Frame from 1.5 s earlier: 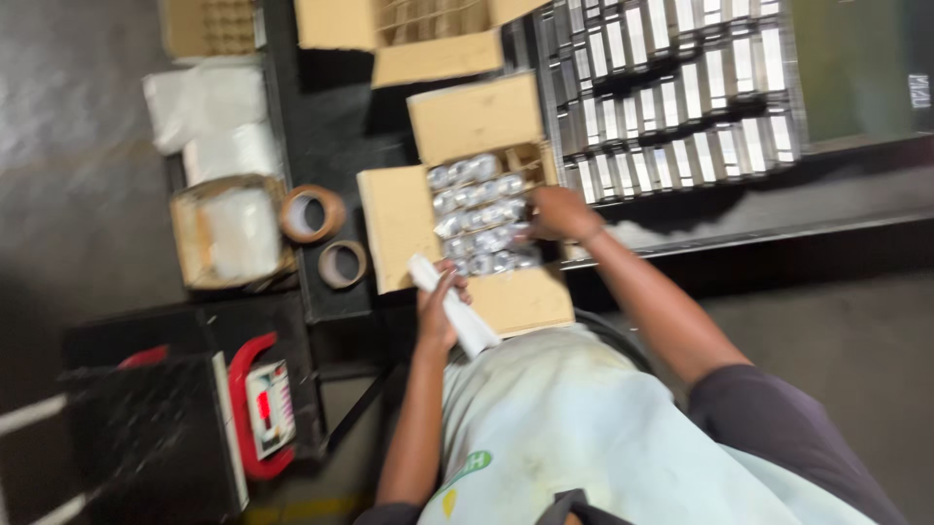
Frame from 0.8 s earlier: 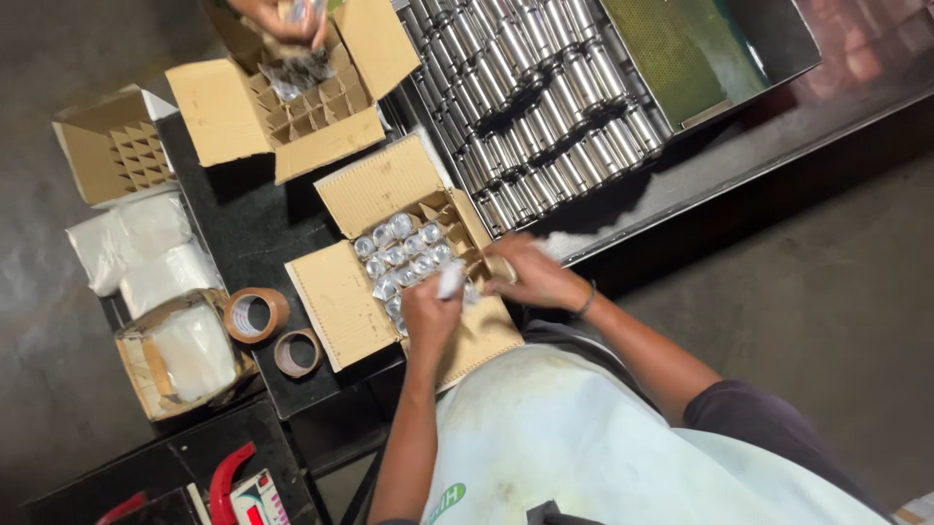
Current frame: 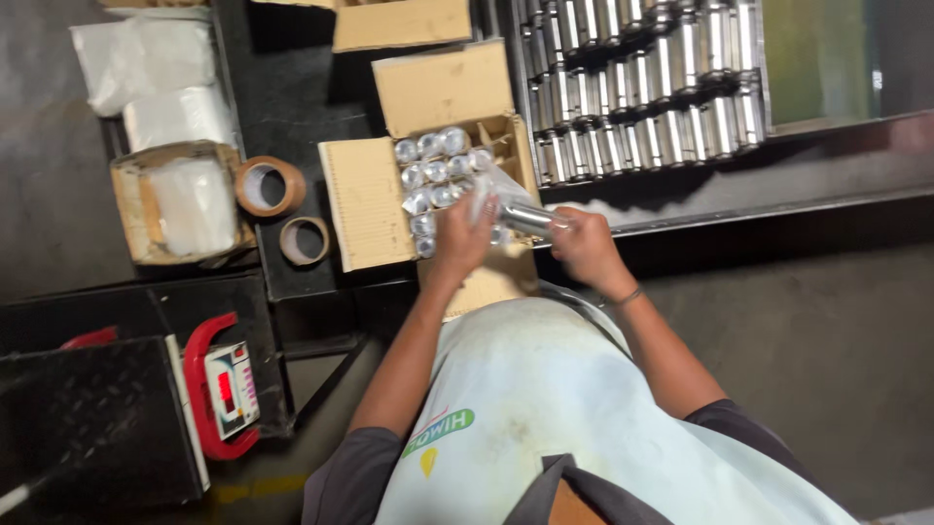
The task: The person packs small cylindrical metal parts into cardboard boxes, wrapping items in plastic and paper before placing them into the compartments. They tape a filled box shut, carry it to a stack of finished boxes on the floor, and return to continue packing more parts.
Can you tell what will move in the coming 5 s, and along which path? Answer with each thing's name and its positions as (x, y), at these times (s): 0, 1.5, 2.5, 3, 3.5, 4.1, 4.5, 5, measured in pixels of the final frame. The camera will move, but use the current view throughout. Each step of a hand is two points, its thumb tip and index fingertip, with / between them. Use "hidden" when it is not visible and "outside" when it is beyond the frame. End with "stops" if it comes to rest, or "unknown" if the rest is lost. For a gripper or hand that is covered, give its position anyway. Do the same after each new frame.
bundle of plastic bags: (479, 201) (490, 215) (492, 215) (438, 253) (447, 233) (460, 204) (472, 207) (497, 231)
steel cylinder: (531, 219) (523, 228) (529, 223) (499, 236) hidden hidden hidden hidden
steel cylinder: hidden hidden hidden hidden hidden hidden (671, 136) (513, 223)
clear plastic bag: (504, 190) (504, 223) (503, 196) (485, 234) hidden hidden hidden hidden
left hand: (496, 202)/(494, 202) (518, 225)/(512, 230) (502, 218)/(504, 216) (446, 216)/(448, 226) (449, 221)/(453, 208) (477, 216)/(467, 218) (489, 213)/(482, 221) (504, 231)/(505, 227)
right hand: (550, 231)/(548, 231) (507, 236)/(503, 209) (541, 235)/(544, 223) (503, 243)/(502, 231) (470, 227)/(476, 224) (543, 210)/(561, 183) (635, 149)/(665, 148) (520, 237)/(523, 212)

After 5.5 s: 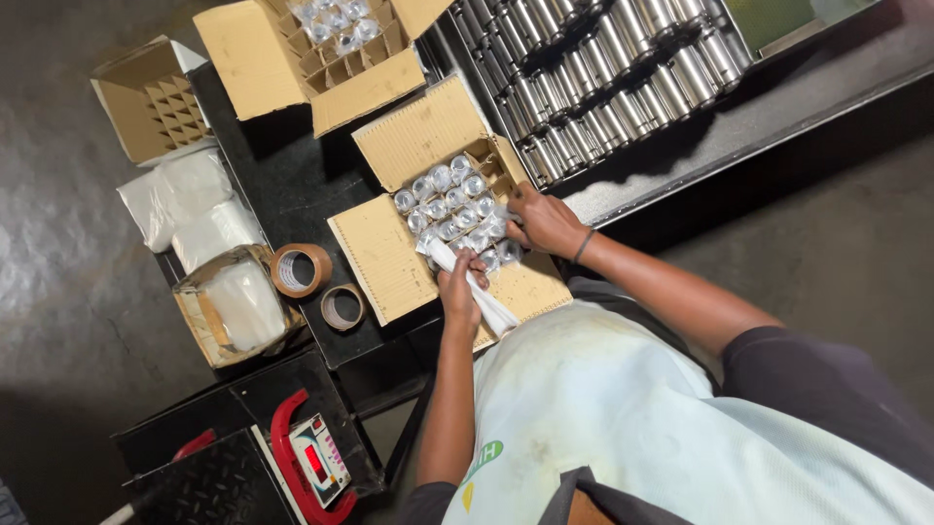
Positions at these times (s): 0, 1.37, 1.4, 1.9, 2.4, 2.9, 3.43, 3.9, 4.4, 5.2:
bundle of plastic bags: (470, 286) (491, 254) (487, 254) (473, 233) (482, 225) (515, 254) (469, 277) (474, 293) (487, 282) (472, 263)
steel cylinder: hidden hidden hidden (697, 71) (568, 202) (500, 240) (520, 240) (510, 192) hidden hidden
clear plastic bag: hidden (533, 222) (530, 227) (504, 234) (513, 220) (486, 242) (505, 232) (510, 192) hidden hidden
left hand: (466, 252)/(472, 254) (504, 221)/(499, 213) (504, 222)/(496, 214) (486, 234)/(484, 239) (500, 218)/(504, 223) (521, 246)/(526, 247) (459, 235)/(470, 240) (467, 259)/(467, 253) (487, 261)/(489, 245) (475, 222)/(467, 221)
right hand: (513, 224)/(518, 210) (539, 208)/(541, 208) (544, 210)/(545, 206) (651, 120)/(691, 76) (595, 193)/(587, 206) (524, 258)/(517, 254) (519, 216)/(509, 212) (503, 203)/(496, 178) (502, 200)/(484, 166) (515, 214)/(526, 214)

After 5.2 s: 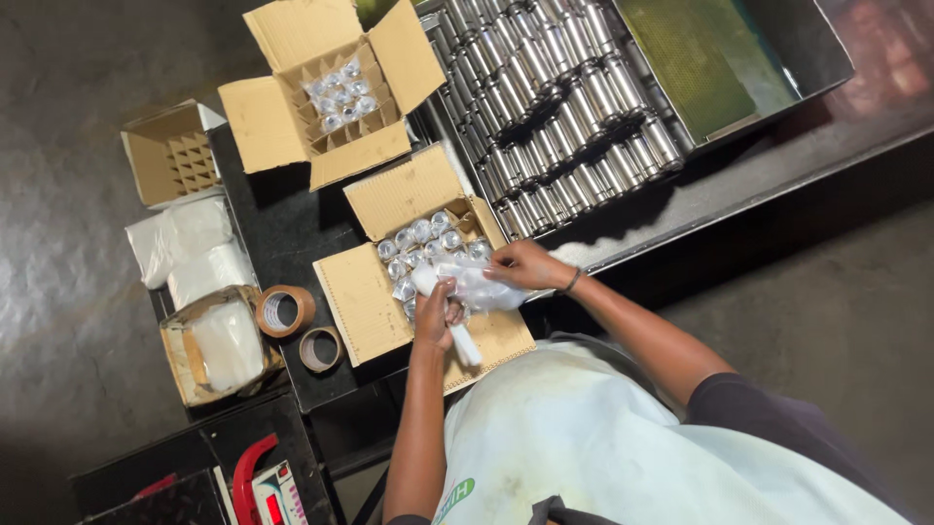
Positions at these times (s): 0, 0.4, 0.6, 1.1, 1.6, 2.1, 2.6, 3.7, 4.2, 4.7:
bundle of plastic bags: (448, 315) (432, 290) (435, 289) (473, 290) (441, 333) (439, 341) (445, 329) (444, 295) (454, 290) (115, 394)
steel cylinder: (587, 187) (587, 187) (588, 184) (482, 274) (470, 227) (466, 228) hidden (473, 229) stops
clear plastic bag: (482, 286) (466, 289) (470, 281) (455, 280) (470, 227) (467, 228) hidden hidden hidden hidden
clear plastic bag: hidden hidden hidden hidden hidden hidden hidden (470, 324) (490, 280) (81, 311)
left hand: (452, 276)/(446, 275) (448, 288)/(448, 292) (449, 282)/(449, 296) (470, 276)/(475, 273) (432, 298)/(437, 301) (431, 306)/(431, 304) (447, 307)/(452, 297) (472, 294)/(464, 302) (469, 295)/(461, 291) (111, 341)/(83, 351)
right hand: (488, 271)/(499, 271) (548, 243)/(555, 208) (583, 200)/(602, 193) (492, 271)/(481, 255) (464, 227)/(462, 216) (459, 222)/(457, 208) (480, 241)/(468, 217) (494, 292)/(482, 266) (509, 287)/(499, 246) (652, 177)/(701, 131)

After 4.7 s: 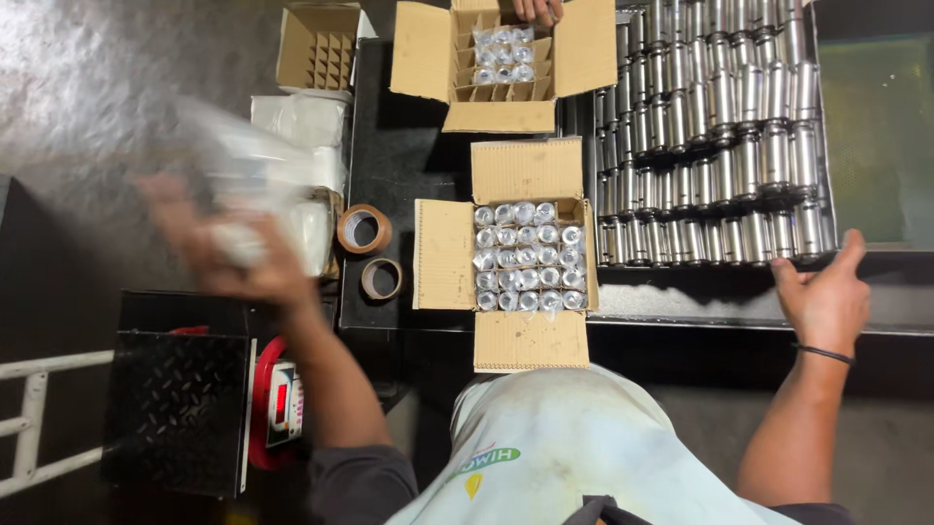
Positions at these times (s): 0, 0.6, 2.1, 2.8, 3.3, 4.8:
bundle of plastic bags: (236, 242) (55, 259) (487, 268) (485, 276) (543, 280) (483, 318)
steel cylinder: (782, 233) (782, 233) (782, 233) (703, 266) (569, 288) (565, 287)
clear plastic bag: (241, 157) (94, 147) (523, 260) (512, 270) (523, 263) (553, 273)
left hand: (251, 195)/(229, 193) (61, 234)/(42, 239) (490, 283)/(493, 251) (501, 275)/(494, 262) (550, 284)/(553, 277) (487, 284)/(489, 281)
right hand: (777, 263)/(854, 240) (756, 265)/(827, 235) (738, 260)/(778, 242) (721, 261)/(707, 266) (571, 309)/(580, 277) (571, 286)/(572, 265)

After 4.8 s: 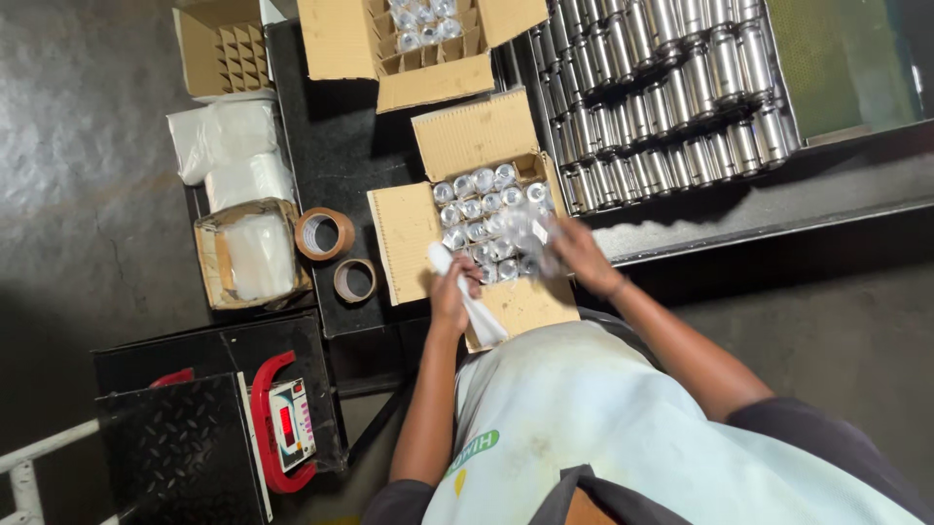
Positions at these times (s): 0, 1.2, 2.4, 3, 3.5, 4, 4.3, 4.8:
cardboard box with dividers: (496, 223) (498, 220) (473, 282) (480, 285) (481, 282) (483, 271) (476, 279) (476, 279)
bundle of plastic bags: (466, 295) (447, 322) (370, 285) (443, 284) (456, 310) (449, 315) (462, 310) (437, 315)
thin brown tape roll: (355, 280) (355, 280) (355, 280) (355, 280) (355, 280) (366, 288) (497, 259) (488, 262)
steel cylinder: (540, 245) (533, 169) hidden hidden hidden hidden hidden hidden
clear plastic bag: (525, 233) (533, 169) hidden hidden hidden hidden hidden hidden
left hand: (461, 260)/(463, 256) (463, 328)/(449, 312) (425, 284)/(395, 252) (468, 270)/(466, 237) (498, 302)/(495, 276) (494, 292)/(488, 261) (493, 297)/(478, 268) (480, 286)/(482, 272)
right hand: (545, 242)/(542, 220) (536, 314)/(539, 282) (487, 319)/(493, 274) (562, 269)/(573, 238) (487, 255)/(481, 246) (373, 298)/(376, 283) (494, 275)/(498, 241) (485, 270)/(486, 260)

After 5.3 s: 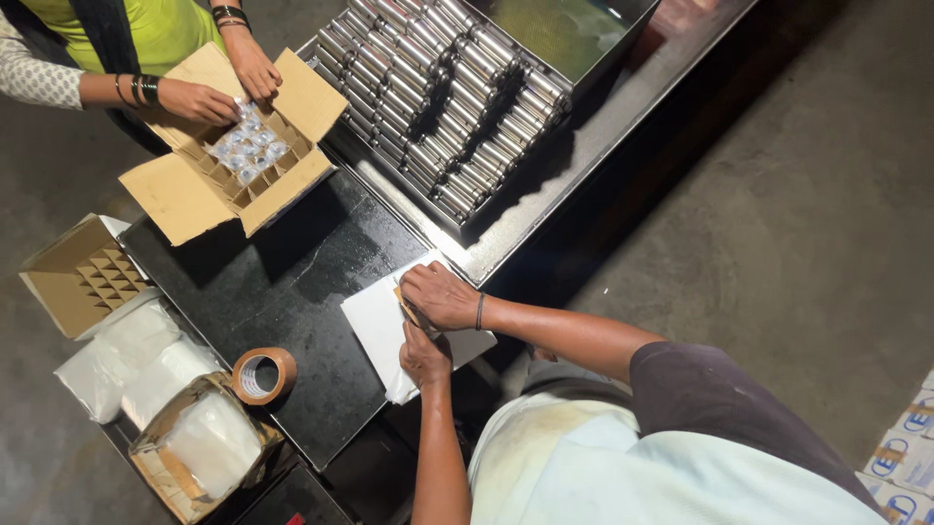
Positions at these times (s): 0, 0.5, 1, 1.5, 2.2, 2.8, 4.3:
bundle of plastic bags: (406, 382) (411, 381) (416, 374) (423, 369) (448, 393) (469, 413) (466, 434)
thin brown tape roll: (413, 305) (417, 315) (409, 315) (408, 318) (453, 396) (460, 387) (391, 265)
left hand: (429, 332)/(417, 323) (439, 332)/(418, 320) (439, 324)/(400, 333) (441, 322)/(423, 331) (466, 368)/(456, 365) (478, 378)/(473, 384) (484, 415)/(477, 415)
right hand: (414, 309)/(411, 294) (401, 300)/(404, 294) (390, 281)/(390, 274) (355, 330)/(367, 293) (367, 306)/(383, 290) (460, 372)/(465, 382) (387, 270)/(383, 263)

